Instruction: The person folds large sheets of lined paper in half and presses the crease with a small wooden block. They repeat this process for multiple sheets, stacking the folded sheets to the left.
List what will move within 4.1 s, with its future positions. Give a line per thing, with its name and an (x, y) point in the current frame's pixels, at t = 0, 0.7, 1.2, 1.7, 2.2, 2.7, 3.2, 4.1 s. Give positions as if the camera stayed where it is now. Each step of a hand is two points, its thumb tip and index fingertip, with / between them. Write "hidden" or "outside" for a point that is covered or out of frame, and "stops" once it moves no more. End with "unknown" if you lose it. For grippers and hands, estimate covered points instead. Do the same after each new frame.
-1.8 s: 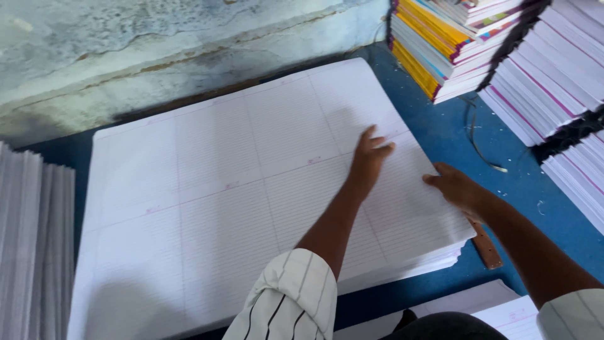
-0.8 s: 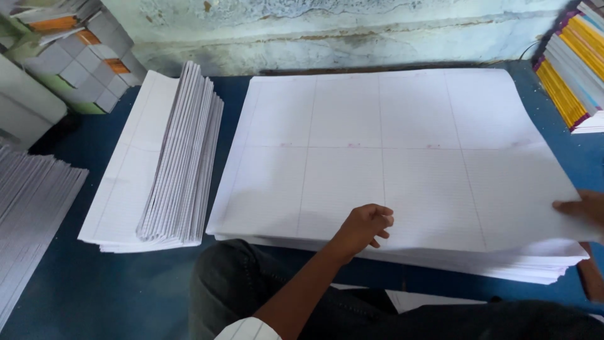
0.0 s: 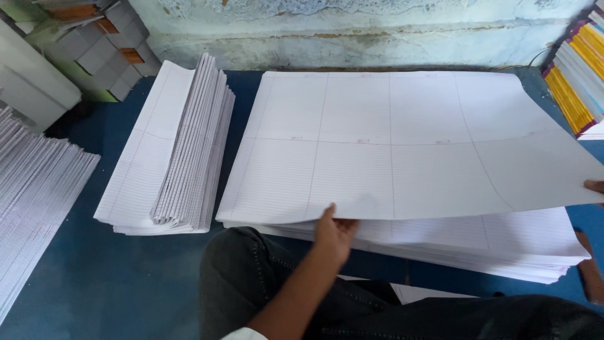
large lined paper sheets: (393, 147) (393, 155) (394, 159) (393, 156) (395, 159) (395, 156) (434, 158) (416, 151)
left hand: (332, 205)/(342, 211) (223, 181)/(231, 180) (236, 178)/(232, 182) (235, 176)/(230, 172) (237, 160)/(237, 158) (243, 157)/(237, 154) (275, 161)/(270, 160) (304, 159)/(299, 165)
right hand: (562, 195)/(557, 204) (548, 223)/(541, 234) (555, 199)/(549, 211) (558, 207)/(553, 216) (560, 207)/(555, 216) (554, 195)/(551, 204) (562, 182)/(561, 190) (450, 140)/(456, 143)

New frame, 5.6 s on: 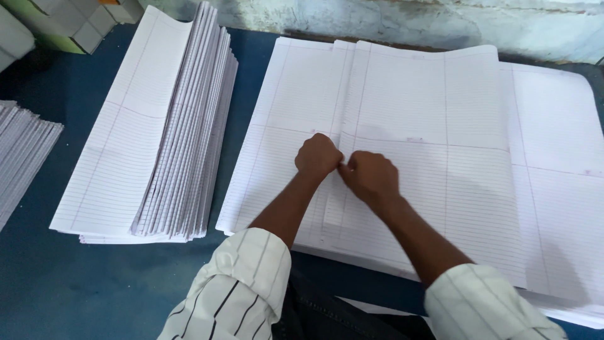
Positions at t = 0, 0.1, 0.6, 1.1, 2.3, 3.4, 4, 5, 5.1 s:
large lined paper sheets: (425, 159) (422, 160) (405, 151) (407, 153) (397, 155) (399, 158) (398, 158) (405, 159) (404, 159)
small wooden block: outside outside outside outside outside outside outside (539, 168) (517, 170)
left hand: (340, 158)/(330, 159) (338, 158)/(326, 159) (319, 150)/(310, 154) (319, 153)/(306, 147) (309, 152)/(305, 137) (365, 160)/(384, 141) (358, 174)/(378, 145) (388, 196)/(384, 146) (388, 196)/(384, 146)
right hand: (341, 166)/(353, 175) (357, 164)/(370, 171) (467, 152)/(481, 136) (491, 149)/(502, 142) (463, 166)/(483, 140) (576, 204)/(580, 202) outside (533, 177)/(521, 150) (512, 179)/(498, 152)

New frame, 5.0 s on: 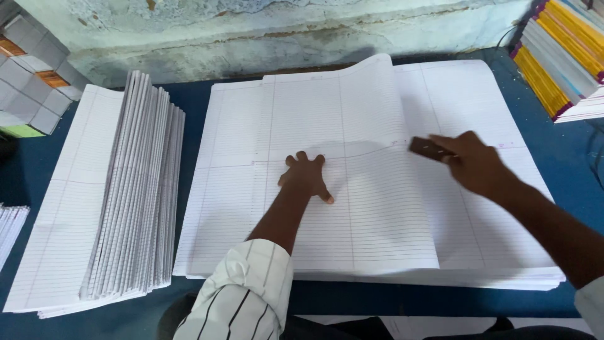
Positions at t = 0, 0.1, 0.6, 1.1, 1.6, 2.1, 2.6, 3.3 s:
small wooden block: (434, 151) (414, 158) (419, 189) (418, 149) (405, 107) (396, 81) (398, 71) (409, 116)
left hand: (331, 205)/(321, 160) (331, 205)/(321, 160) (332, 206)/(328, 153) (332, 200)/(346, 149) (329, 200)/(346, 143) (329, 202)/(344, 144) (328, 198)/(345, 145) (327, 203)/(345, 158)
right hand: (446, 159)/(432, 138) (427, 165)/(411, 144) (427, 198)/(415, 180) (424, 158)/(419, 140) (408, 116)/(407, 101) (400, 91)/(401, 78) (400, 81)/(404, 67) (412, 125)/(409, 108)

